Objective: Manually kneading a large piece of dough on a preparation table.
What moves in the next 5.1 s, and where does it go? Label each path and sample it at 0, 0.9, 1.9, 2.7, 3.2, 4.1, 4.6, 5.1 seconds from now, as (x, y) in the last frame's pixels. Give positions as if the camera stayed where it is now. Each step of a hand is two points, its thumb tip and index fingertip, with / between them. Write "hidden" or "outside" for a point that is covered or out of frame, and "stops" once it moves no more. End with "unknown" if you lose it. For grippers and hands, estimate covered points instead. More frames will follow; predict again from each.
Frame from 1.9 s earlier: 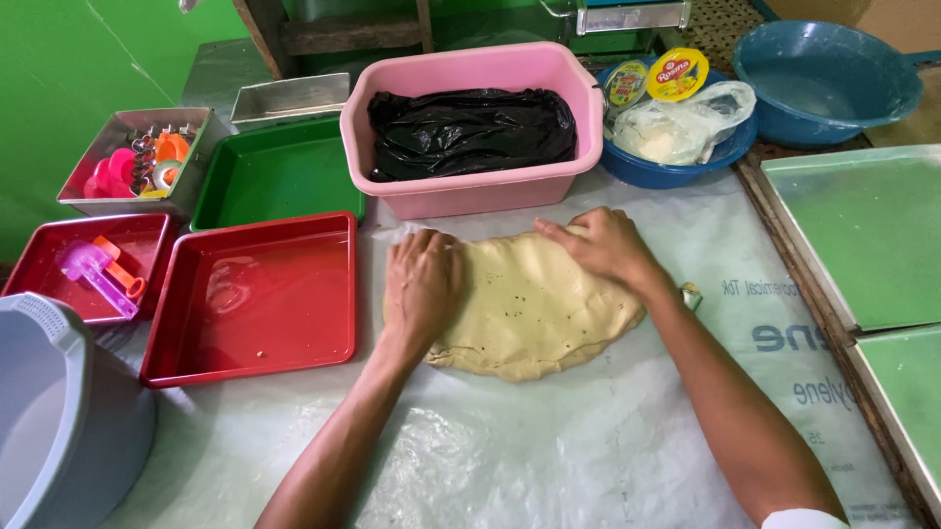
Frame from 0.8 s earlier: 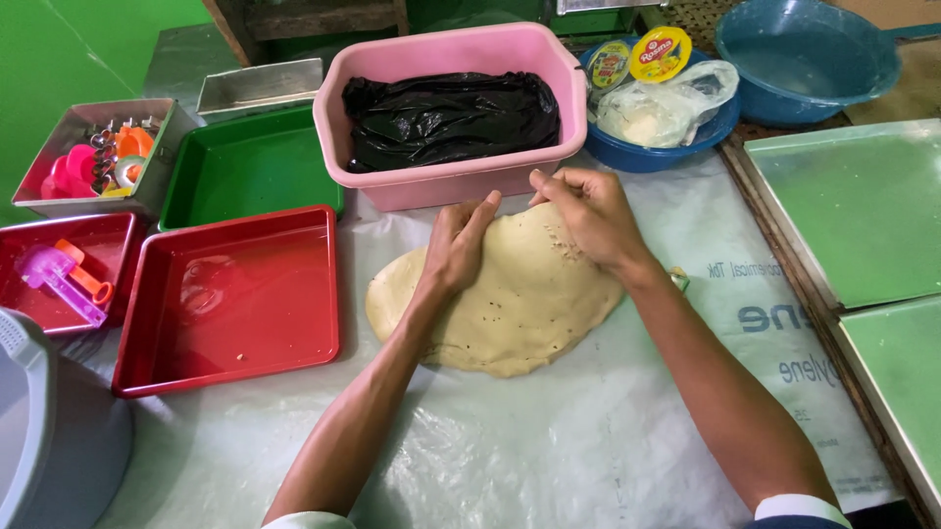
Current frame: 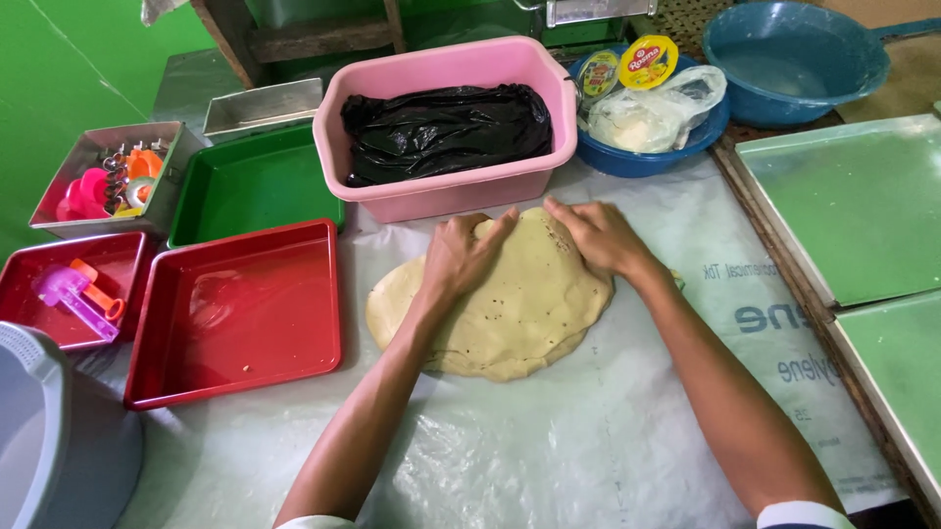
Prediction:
left hand: (515, 211)/(504, 241) (539, 194)/(541, 245) (494, 234)/(484, 256) (498, 234)/(483, 264) (473, 231)/(475, 248) (468, 238)/(455, 276) (471, 234)/(459, 269) (455, 253)/(438, 273)
right hand: (556, 200)/(568, 250) (539, 232)/(581, 257) (484, 264)/(531, 258) (510, 258)/(521, 242) (464, 242)/(501, 269) (468, 232)/(507, 275) (473, 241)/(489, 259) (472, 244)/(494, 265)

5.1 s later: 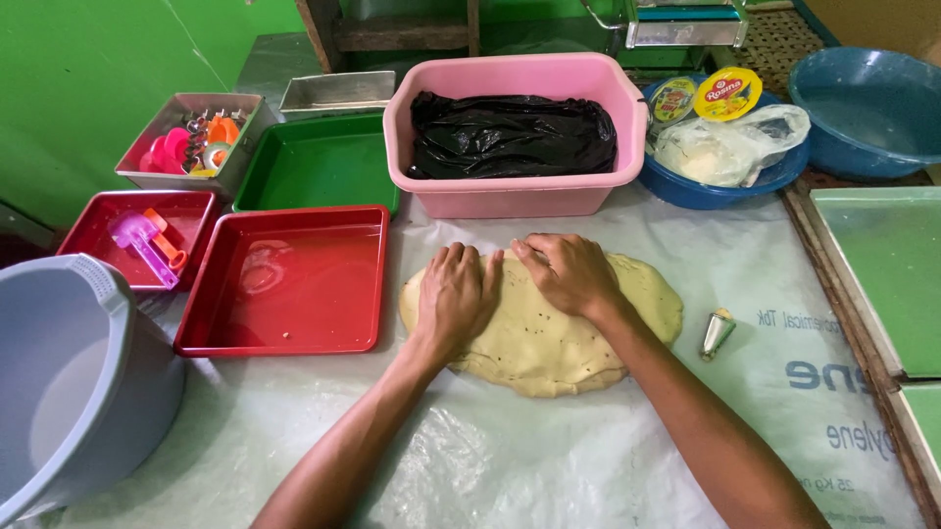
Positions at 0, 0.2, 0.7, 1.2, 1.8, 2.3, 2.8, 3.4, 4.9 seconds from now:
left hand: (496, 255)/(476, 272) (494, 247)/(477, 273) (494, 254)/(472, 282) (473, 268)/(446, 280) (480, 263)/(447, 292) (492, 269)/(482, 241) (585, 261)/(554, 267) (630, 267)/(594, 209) (689, 325)/(648, 272)
right hand: (516, 248)/(533, 272) (517, 250)/(532, 274) (515, 251)/(530, 276) (515, 253)/(524, 272) (519, 252)/(528, 271) (540, 227)/(531, 239) (636, 261)/(637, 259) (652, 260)/(670, 290) (653, 247)/(670, 273)

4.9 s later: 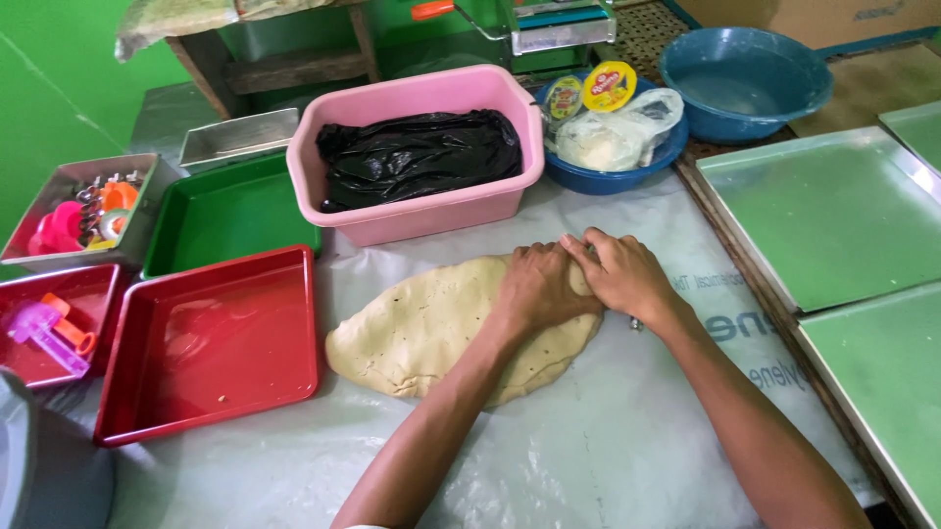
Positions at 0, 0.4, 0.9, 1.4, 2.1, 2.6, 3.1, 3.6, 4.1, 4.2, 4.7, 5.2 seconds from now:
small piece of dough: hidden hidden hidden (595, 245) (604, 240) (611, 245) (609, 254) (608, 263) (605, 273) (607, 272) (620, 270) (645, 249)
left hand: (611, 308)/(570, 263) (610, 312)/(567, 264) (609, 296)/(567, 278) (598, 284)/(569, 281) (595, 283)/(565, 286) (595, 284)/(572, 283) (593, 285)/(566, 279) (600, 296)/(568, 277) (587, 292)/(568, 286) (590, 290)/(567, 285) (588, 282)/(572, 281) (589, 256)/(566, 292)
right hand: (565, 241)/(588, 262) (566, 238)/(600, 276) (574, 237)/(596, 273) (570, 241)/(587, 246) (573, 226)/(587, 242) (587, 217)/(592, 231) (564, 245)/(603, 276) (562, 248)/(605, 278) (566, 248)/(601, 289) (568, 251)/(600, 288) (592, 235)/(606, 265) (631, 209)/(629, 229)

